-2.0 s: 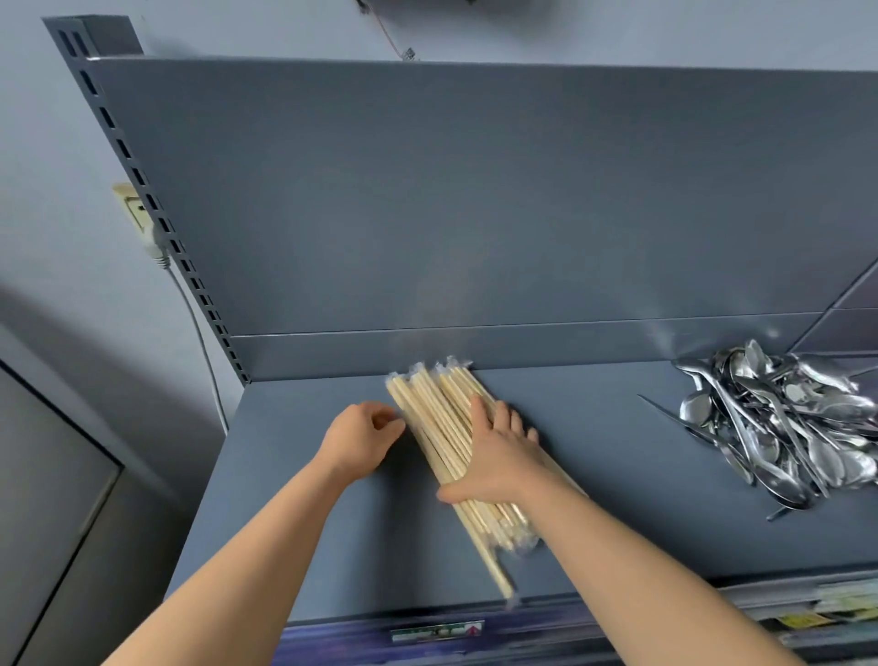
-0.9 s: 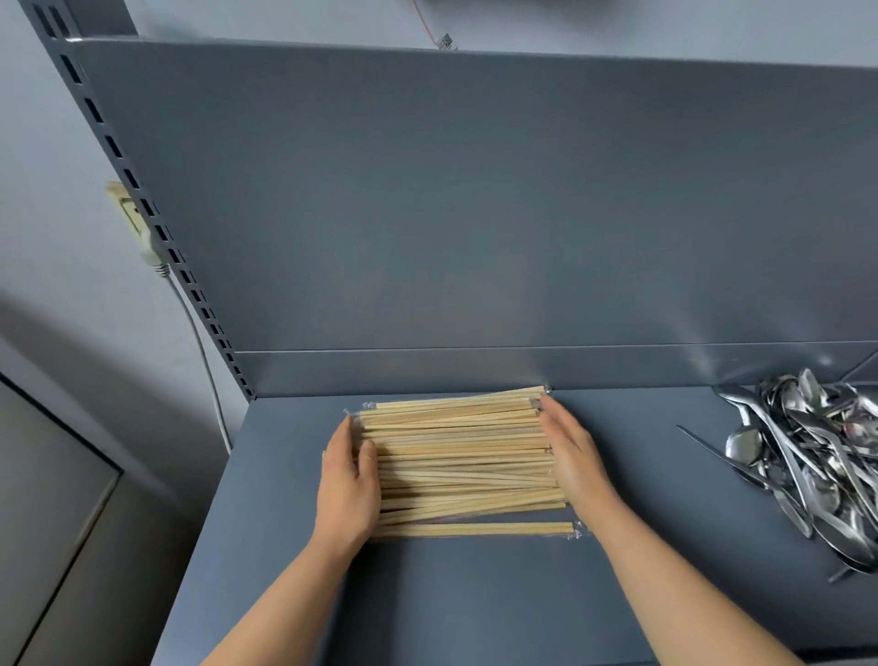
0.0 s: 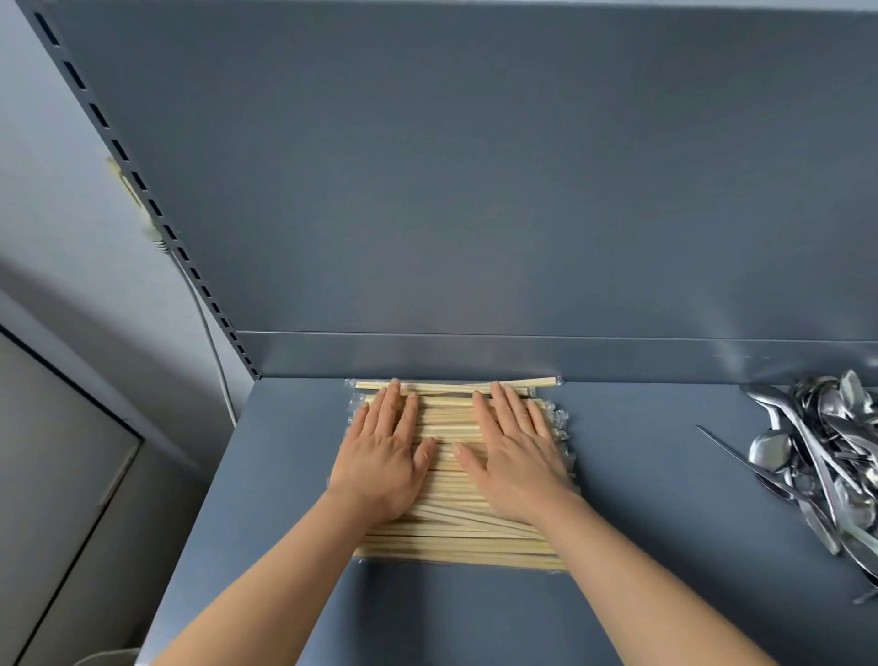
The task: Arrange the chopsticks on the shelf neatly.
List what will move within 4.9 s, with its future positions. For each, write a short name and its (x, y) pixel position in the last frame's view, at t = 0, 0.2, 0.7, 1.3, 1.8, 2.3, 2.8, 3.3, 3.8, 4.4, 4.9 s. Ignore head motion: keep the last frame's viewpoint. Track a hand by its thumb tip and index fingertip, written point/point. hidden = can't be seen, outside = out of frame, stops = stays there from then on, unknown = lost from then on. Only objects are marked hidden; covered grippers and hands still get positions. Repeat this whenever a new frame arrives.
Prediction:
bundle of wrapped wooden chopsticks: (456, 474) (456, 482) (455, 499) (459, 506) stops
left hand: (431, 434)/(410, 386) (429, 447)/(408, 396) (426, 498)/(414, 455) (387, 560)/(342, 481) (386, 622)/(372, 607) (382, 608)/(368, 548) (360, 506)/(331, 456) (363, 403)/(342, 369) (368, 395)/(359, 372) (363, 480)/(350, 435) (366, 548)/(357, 491)
right hand: (456, 441)/(479, 386) (469, 451)/(489, 396) (468, 493)/(468, 451) (541, 508)/(563, 464) (523, 632)/(533, 550) (529, 613)/(535, 571) (546, 508)/(570, 457) (571, 395)/(569, 369) (550, 388)/(546, 371) (565, 475)/(565, 438) (555, 548)/(562, 496)

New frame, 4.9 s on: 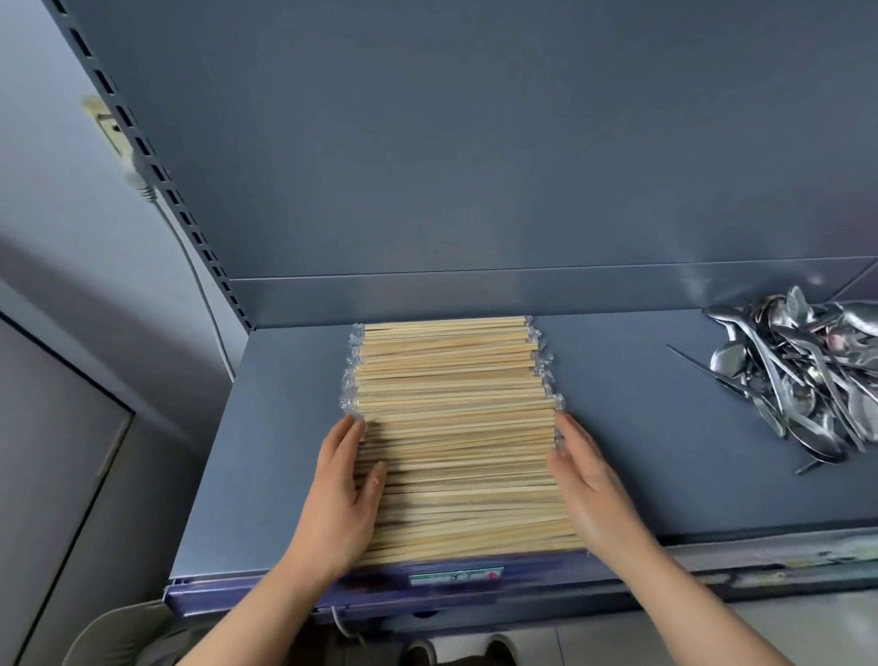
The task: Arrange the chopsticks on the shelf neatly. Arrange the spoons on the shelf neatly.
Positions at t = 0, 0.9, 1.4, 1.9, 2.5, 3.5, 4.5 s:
bundle of wrapped wooden chopsticks: (457, 435) (454, 434) (464, 410) stops
stacked bunch of steel spoons: hidden hidden hidden hidden (807, 347) (759, 342) (795, 428)
left hand: (376, 464)/(362, 417) (414, 449)/(391, 395) (488, 382)/(479, 357) (770, 363)/(757, 346) (831, 354)/(788, 334) (756, 306)/(761, 322) (816, 383)/(793, 396)
right hand: (546, 448)/(549, 407) (515, 433)/(542, 382) (669, 388)/(666, 371) (838, 369)/outside outside outside/(859, 329) (856, 398)/outside

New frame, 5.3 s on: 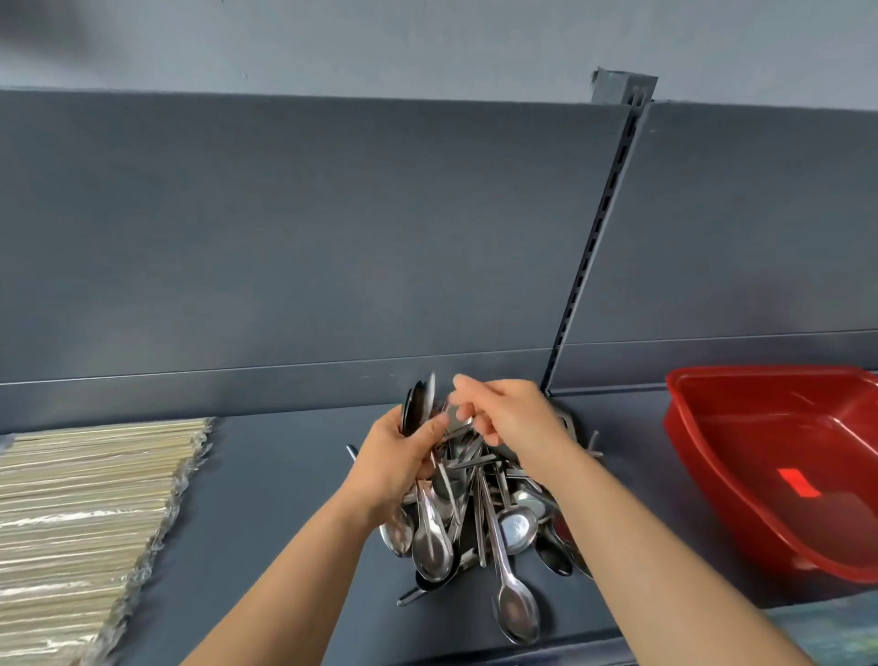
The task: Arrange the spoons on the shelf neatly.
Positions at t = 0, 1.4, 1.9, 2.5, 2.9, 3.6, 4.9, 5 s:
stacked bunch of steel spoons: (423, 446) (504, 569) (406, 593) (423, 534) (425, 510) (429, 500) (395, 495) (402, 489)
large steel spoon: (505, 570) (505, 570) (505, 570) (451, 479) hidden hidden hidden hidden
left hand: (451, 415)/(446, 426) (554, 517)/(541, 513) (412, 521)/(425, 516) (422, 463)/(434, 477) (416, 428)/(426, 450) (447, 446)/(439, 451) (395, 438)/(393, 449) (411, 425)/(405, 441)
right hand: (452, 384)/(456, 415) (548, 477)/(540, 475) (480, 500)/(513, 505) (506, 461)/(503, 473) (556, 458)/(550, 465) (550, 452)/(534, 447) (491, 406)/(484, 410) (490, 398)/(480, 398)

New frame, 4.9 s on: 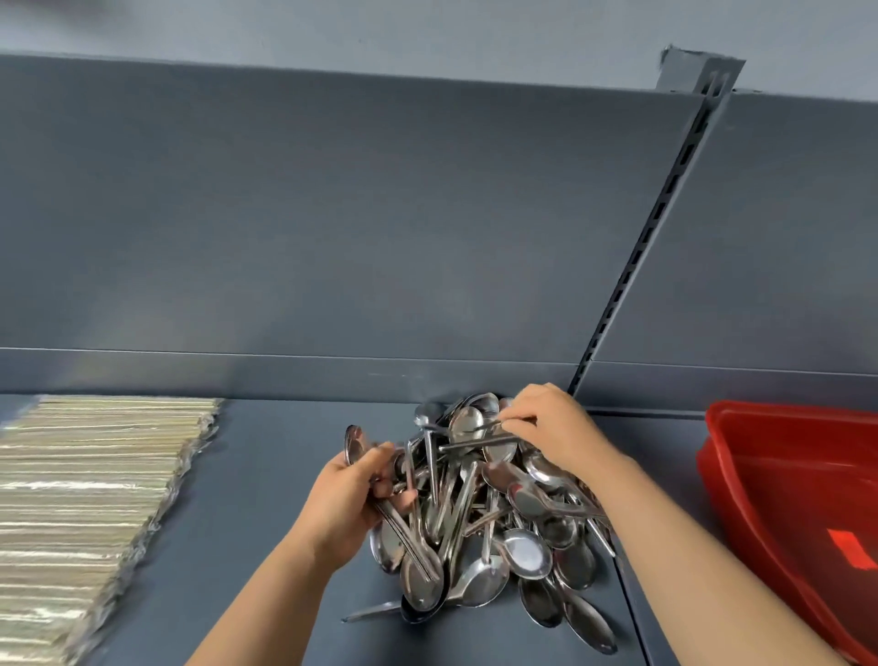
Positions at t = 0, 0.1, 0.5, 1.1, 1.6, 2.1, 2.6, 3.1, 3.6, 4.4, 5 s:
stacked bunch of steel spoons: (390, 508) (397, 504) (403, 496) (461, 566) (444, 514) (443, 510) (487, 511) (489, 539) (519, 543) (512, 525) (501, 516)
steel spoon: (528, 492) (528, 492) (525, 484) (543, 500) (483, 497) hidden hidden hidden hidden hidden hidden
steel spoon: (483, 442) (483, 442) (483, 442) (483, 442) (510, 437) (555, 375) (524, 456) hidden hidden hidden hidden
steel spoon: hidden hidden hidden hidden hidden hidden hidden hidden hidden (591, 519) (550, 462)
left hand: (397, 447)/(394, 458) (413, 437)/(406, 452) (398, 438)/(408, 442) (493, 500)/(471, 492) (444, 451)/(455, 458) (454, 440)/(448, 452) (483, 448)/(495, 452) (485, 459)/(489, 461) (533, 463)/(519, 462) (495, 446)/(495, 442) (532, 444)/(511, 436)
right hand: (505, 421)/(497, 424) (503, 414)/(492, 412) (533, 486)/(529, 471) (528, 473)/(523, 481) (540, 445)/(529, 418) (537, 404)/(536, 403) (558, 484)/(546, 449) (593, 507)/(604, 516) (594, 495)/(561, 486) (592, 484)/(614, 518) (569, 407)/(581, 433)

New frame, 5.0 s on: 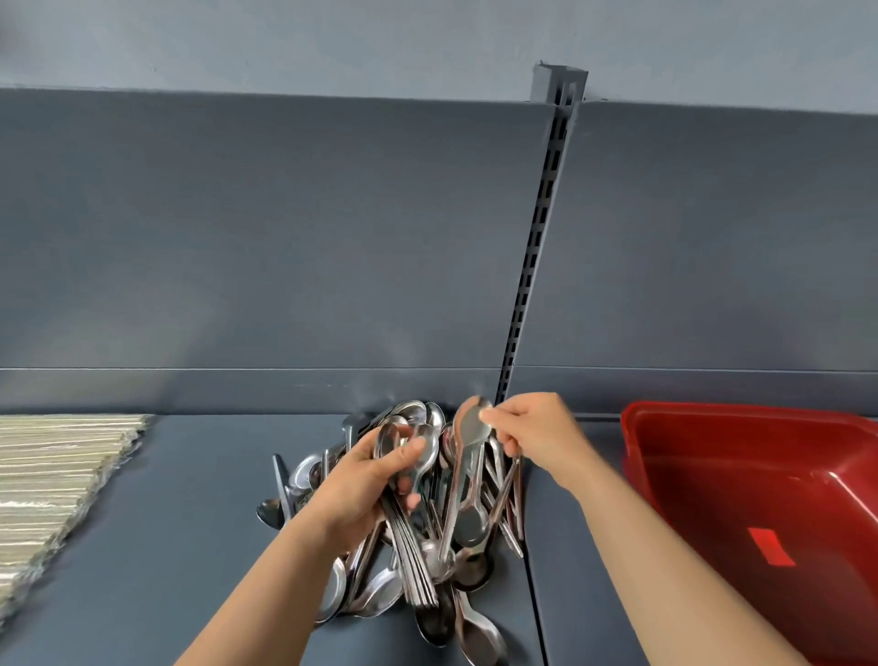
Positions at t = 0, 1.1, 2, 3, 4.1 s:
stacked bunch of steel spoons: (401, 522) (396, 545) (341, 530) (403, 517) (427, 492)
steel spoon: (461, 467) (440, 465) hidden hidden hidden
steel spoon: hidden hidden hidden (480, 538) (466, 557)
left hand: (431, 447)/(420, 441) (401, 482)/(399, 464) (304, 462)/(314, 451) (383, 431)/(391, 437) (405, 419)/(423, 424)
right hand: (482, 410)/(492, 436) (450, 451)/(448, 464) (386, 545)/(354, 533) (495, 474)/(513, 495) (462, 470)/(444, 466)

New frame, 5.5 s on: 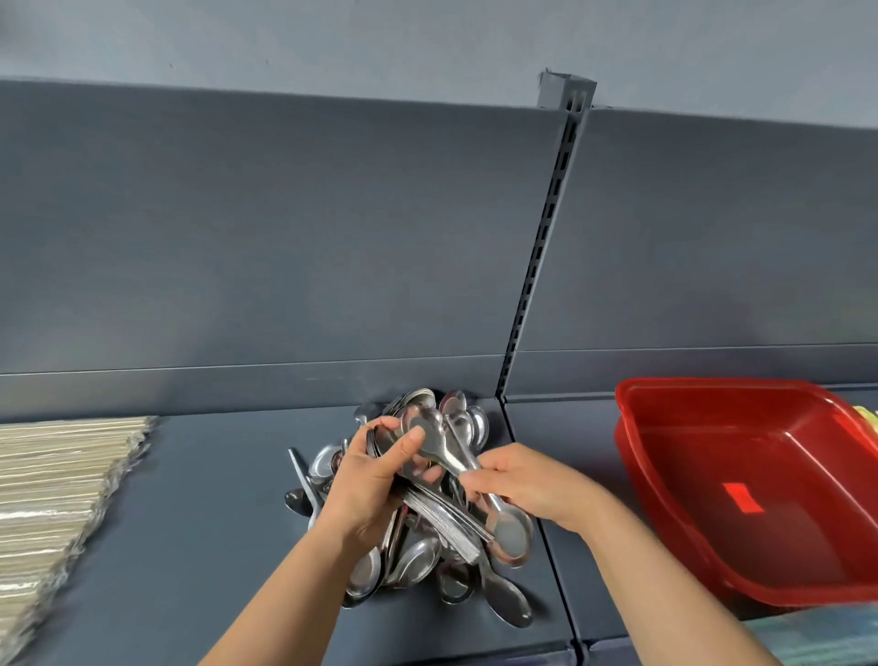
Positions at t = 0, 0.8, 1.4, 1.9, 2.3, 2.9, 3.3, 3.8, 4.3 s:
stacked bunch of steel spoons: (425, 497) (412, 507) (390, 496) (398, 531) (410, 499) (380, 499) (405, 487) (403, 462) (393, 485)
long steel spoon: (494, 584) (494, 584) (488, 563) (497, 468) (405, 458) hidden hidden hidden hidden
steel spoon: (491, 501) (473, 434) hidden hidden hidden hidden hidden hidden hidden
steel spoon: hidden hidden (454, 451) (454, 451) (454, 451) (461, 447) (492, 415) (424, 416) (400, 460)
left hand: (425, 435)/(406, 424) (398, 432)/(399, 448) (356, 415)/(367, 428) (399, 440)/(401, 446) (394, 444)/(384, 428) (359, 425)/(363, 426) (389, 409)/(391, 417) (389, 399)/(382, 388) (371, 423)/(372, 416)
right hand: (455, 477)/(470, 503) (466, 427)/(463, 432) (477, 466)/(482, 485) (519, 430)/(523, 445) (459, 468)/(459, 474) (462, 460)/(473, 471) (485, 423)/(486, 431) (432, 426)/(423, 425) (423, 459)/(425, 466)

